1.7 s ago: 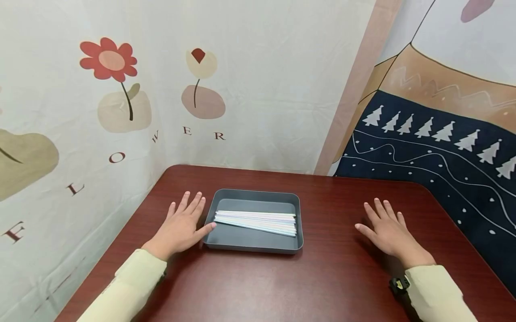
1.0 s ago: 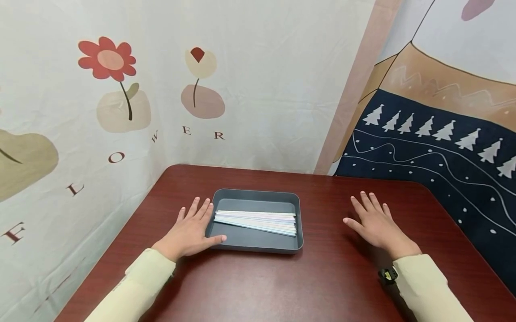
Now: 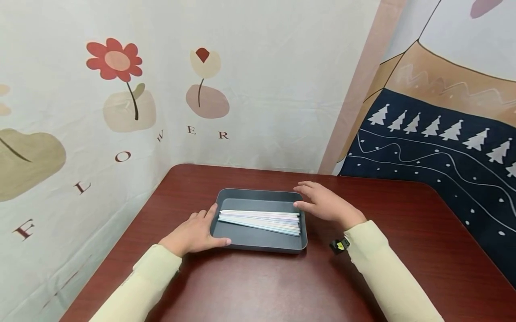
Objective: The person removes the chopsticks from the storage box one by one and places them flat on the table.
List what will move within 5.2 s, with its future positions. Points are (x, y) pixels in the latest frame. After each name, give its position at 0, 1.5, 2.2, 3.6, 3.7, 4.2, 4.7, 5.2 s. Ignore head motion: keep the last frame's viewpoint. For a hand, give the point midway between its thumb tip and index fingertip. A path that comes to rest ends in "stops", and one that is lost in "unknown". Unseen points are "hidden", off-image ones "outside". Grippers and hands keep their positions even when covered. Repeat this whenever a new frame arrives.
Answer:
right hand: (287, 199) (247, 209) stops

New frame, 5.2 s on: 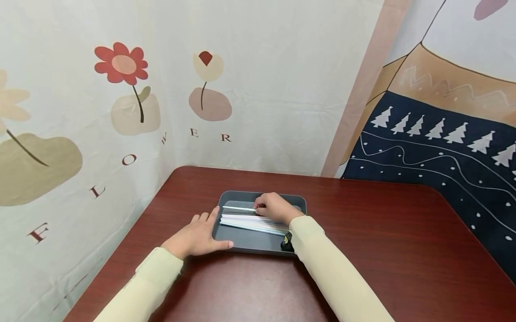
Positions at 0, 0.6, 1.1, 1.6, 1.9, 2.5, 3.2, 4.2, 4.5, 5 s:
pale green chopstick: (261, 210) (259, 203) (263, 199) (288, 196) (319, 197) (350, 205) stops
right hand: (248, 212) (249, 204) (253, 200) (279, 197) (308, 198) (338, 206) (338, 209) (293, 195) (269, 200) (251, 211)

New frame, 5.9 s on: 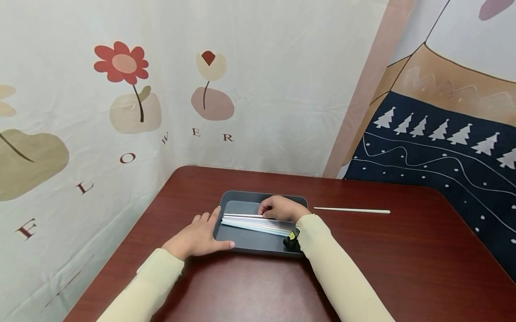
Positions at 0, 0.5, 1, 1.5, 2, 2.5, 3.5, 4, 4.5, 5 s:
pink chopstick: (262, 216) (262, 215) (262, 215) (262, 214) (262, 209) (266, 205) (300, 199) (335, 206) (353, 213) (353, 216)
right hand: (254, 217) (252, 217) (252, 217) (252, 215) (254, 211) (258, 206) (294, 201) (328, 206) (344, 215) (345, 217)

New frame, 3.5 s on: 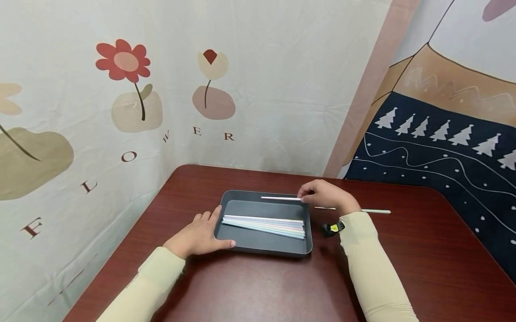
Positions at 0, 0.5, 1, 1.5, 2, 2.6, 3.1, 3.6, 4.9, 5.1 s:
pink chopstick: (302, 199) (335, 206) (354, 213) (354, 216) (355, 216) stops
right hand: (295, 201) (329, 206) (345, 214) (346, 217) (346, 217) (322, 203) (280, 204) (258, 209) (252, 220) (252, 221)

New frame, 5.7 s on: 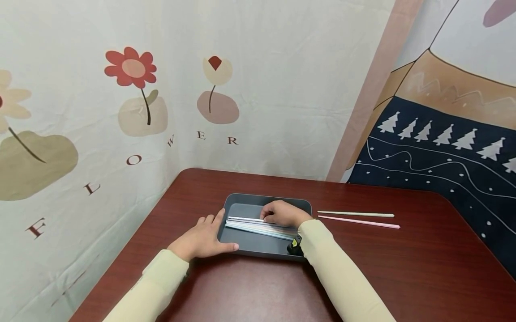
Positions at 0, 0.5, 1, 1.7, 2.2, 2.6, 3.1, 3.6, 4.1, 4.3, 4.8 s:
cream white chopstick: (265, 221) (266, 219) (266, 219) (268, 206) (292, 207) (325, 211) (354, 218) (361, 226) stops
right hand: (256, 221) (255, 221) (255, 220) (258, 207) (282, 207) (314, 213) (344, 218) (350, 226) stops

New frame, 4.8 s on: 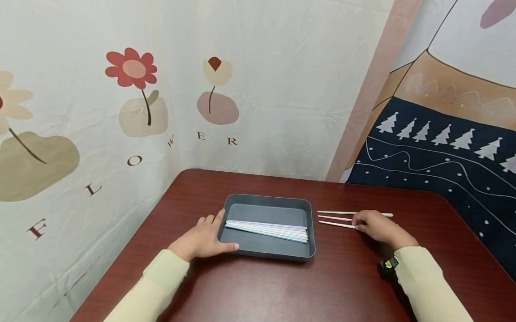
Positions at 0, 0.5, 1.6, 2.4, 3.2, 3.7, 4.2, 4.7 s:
right hand: (349, 229) (346, 224) (278, 210) (258, 221) (258, 224) (258, 222) stops

